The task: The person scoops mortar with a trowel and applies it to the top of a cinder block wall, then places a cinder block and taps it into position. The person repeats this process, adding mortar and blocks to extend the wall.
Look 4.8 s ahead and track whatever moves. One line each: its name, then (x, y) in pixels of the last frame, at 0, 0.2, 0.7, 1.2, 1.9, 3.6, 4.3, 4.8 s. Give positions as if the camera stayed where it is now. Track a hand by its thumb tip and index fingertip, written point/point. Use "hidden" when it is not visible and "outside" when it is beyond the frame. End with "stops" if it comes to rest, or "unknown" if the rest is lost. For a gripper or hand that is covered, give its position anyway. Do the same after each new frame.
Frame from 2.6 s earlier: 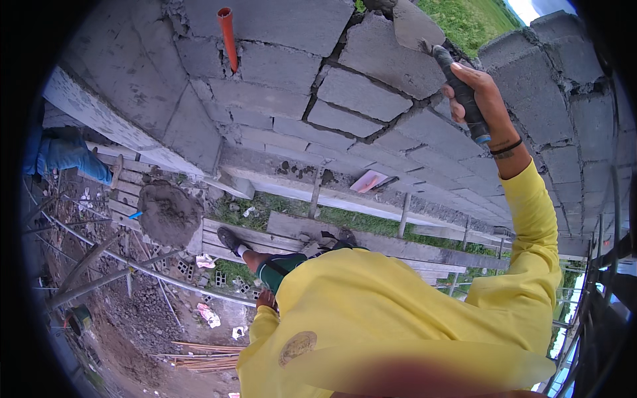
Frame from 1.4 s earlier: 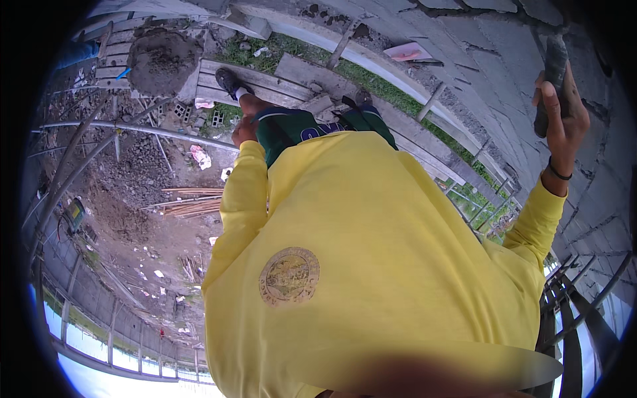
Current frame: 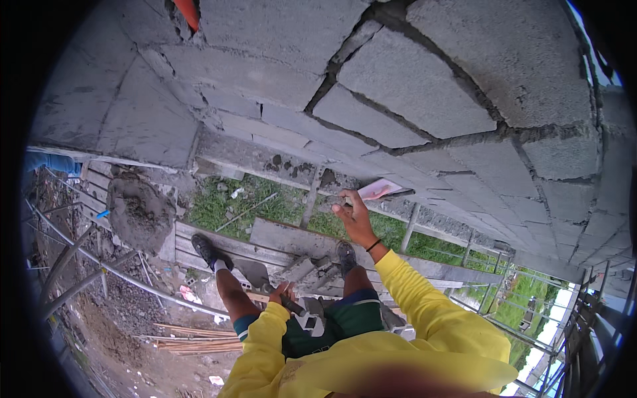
steel trowel with dark wrapped handle: (271, 289) (263, 273) (241, 278) (250, 279) (249, 264) (576, 143) (627, 168) hidden
small gray cinder block fragment: (333, 203) (415, 132) hidden outside hidden hidden hidden hidden
left hand: (284, 283)/(283, 281) (276, 271)/(279, 270) (255, 271)/(258, 269) (268, 275)/(270, 271) (269, 265)/(271, 255) unknown
right hand: (333, 205)/(339, 191) (417, 156)/(444, 131) unknown

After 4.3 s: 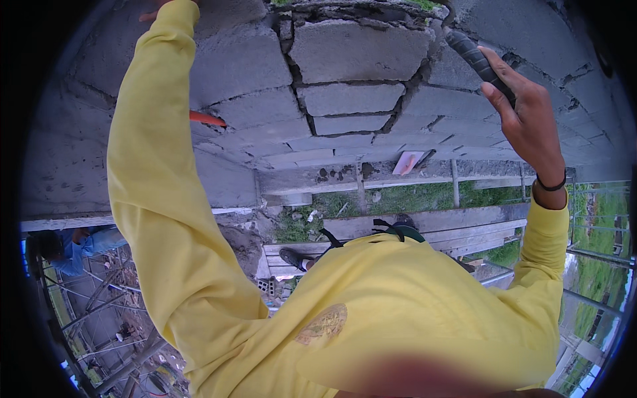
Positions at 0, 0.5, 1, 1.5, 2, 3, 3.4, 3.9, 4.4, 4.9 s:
steel trowel with dark wrapped handle: (455, 41) (447, 3) (458, 31) (445, 47) (444, 83) (381, 153) (307, 215) (260, 240) (255, 254) (234, 248)
right hand: (487, 82)/(480, 48) (494, 23)/(485, 10) (473, 72)/(473, 58) (420, 111)/(439, 87) (435, 140)/(447, 120) (391, 199)/(393, 182) (338, 220)/(337, 215) (273, 241)/(276, 237) (259, 254)/(263, 249) (239, 249)/(245, 241)

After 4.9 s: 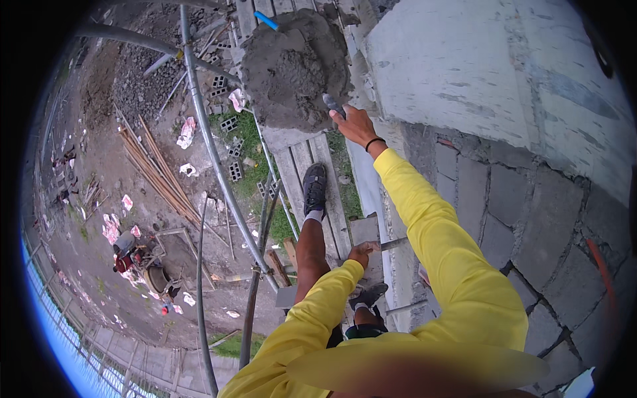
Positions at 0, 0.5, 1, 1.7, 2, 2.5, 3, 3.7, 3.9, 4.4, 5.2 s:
steel trowel with dark wrapped handle: (327, 99) (512, 378) outside outside hidden hidden hidden (364, 285) (344, 252) (336, 266) hidden
left hand: (362, 262)/(378, 250) (359, 263)/(371, 256) (339, 265)/(344, 252) (356, 276)/(361, 255) (354, 262)/(360, 253) (364, 260)/(362, 250) (364, 270)/(363, 260) (257, 342)/(256, 335) (260, 356)/(259, 349) (253, 308)/(251, 299) (209, 193)/(212, 186)
right hand: (331, 112)/(343, 118) (484, 377)/(489, 367) outside outside outside (555, 397)/(554, 394) outside (374, 287)/(377, 282) (354, 263)/(356, 257) (381, 230)/(385, 215) (531, 101)/(532, 93)

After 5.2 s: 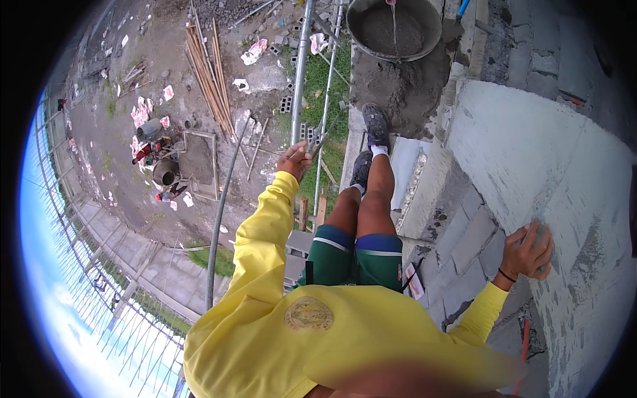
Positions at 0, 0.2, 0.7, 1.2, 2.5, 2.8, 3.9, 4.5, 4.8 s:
green and yellow bucket with orange handle: (394, 24) (394, 24) (394, 24) (394, 24) (396, 29) (381, 45) (355, 111) (366, 71) (376, 79)
left hand: (300, 150)/(304, 144) (266, 40)/(264, 35) unknown
right hand: (533, 224)/(537, 220) (527, 231)/(530, 229) (518, 243)/(522, 237) (516, 243)/(521, 239) (364, 3)/(370, 19) (362, 39)/(371, 57) (379, 110)/(390, 127) (402, 106)/(407, 117) (415, 113)/(418, 120)

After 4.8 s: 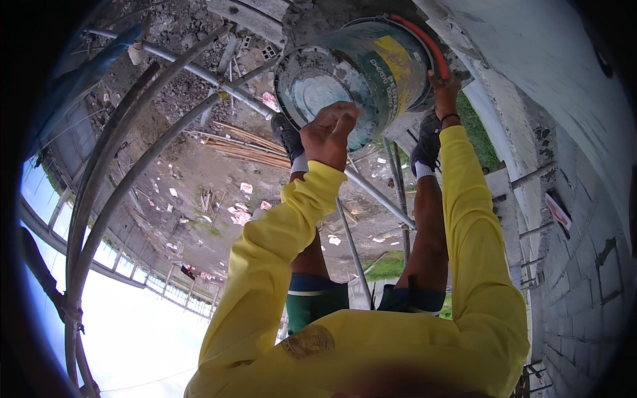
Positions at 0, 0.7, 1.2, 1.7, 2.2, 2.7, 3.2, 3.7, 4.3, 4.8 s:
green and yellow bucket with orange handle: (356, 82) (347, 87) (315, 81) (318, 33) (266, 57) (319, 28) (224, 65) (296, 14) (109, 51) (94, 112)
left hand: (339, 112)/(334, 103) (263, 87)/(272, 86) (194, 104)/(209, 91) (249, 13)/(255, 15) (156, 120)/(161, 88) (247, 28)/(239, 18) (149, 168)/(138, 128) (235, 39)/(244, 36) (182, 128)/(199, 114) (176, 221)/(173, 218)
right hand: (427, 71)/(438, 69) (421, 80)/(430, 80) (415, 103)/(441, 87) (395, 45)/(419, 53) (380, 81)/(436, 51) (383, 52)/(413, 52) (349, 78)/(403, 35) (372, 40)/(407, 38) outside (162, 1)/outside

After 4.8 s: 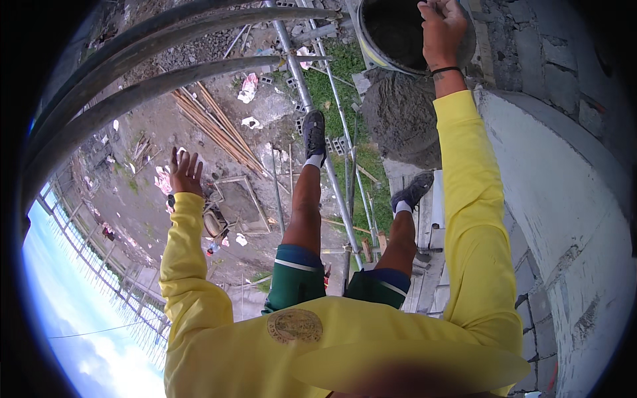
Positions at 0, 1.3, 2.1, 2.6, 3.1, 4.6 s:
green and yellow bucket with orange handle: (410, 32) outside stops
left hand: (184, 156)/(173, 150) (624, 179)/(616, 133) unknown
right hand: (425, 1)/(429, 2) (555, 313)/(562, 320) (564, 321)/(565, 328) (561, 328)/(563, 327) (563, 335)/(572, 334) (485, 271)/(491, 258)

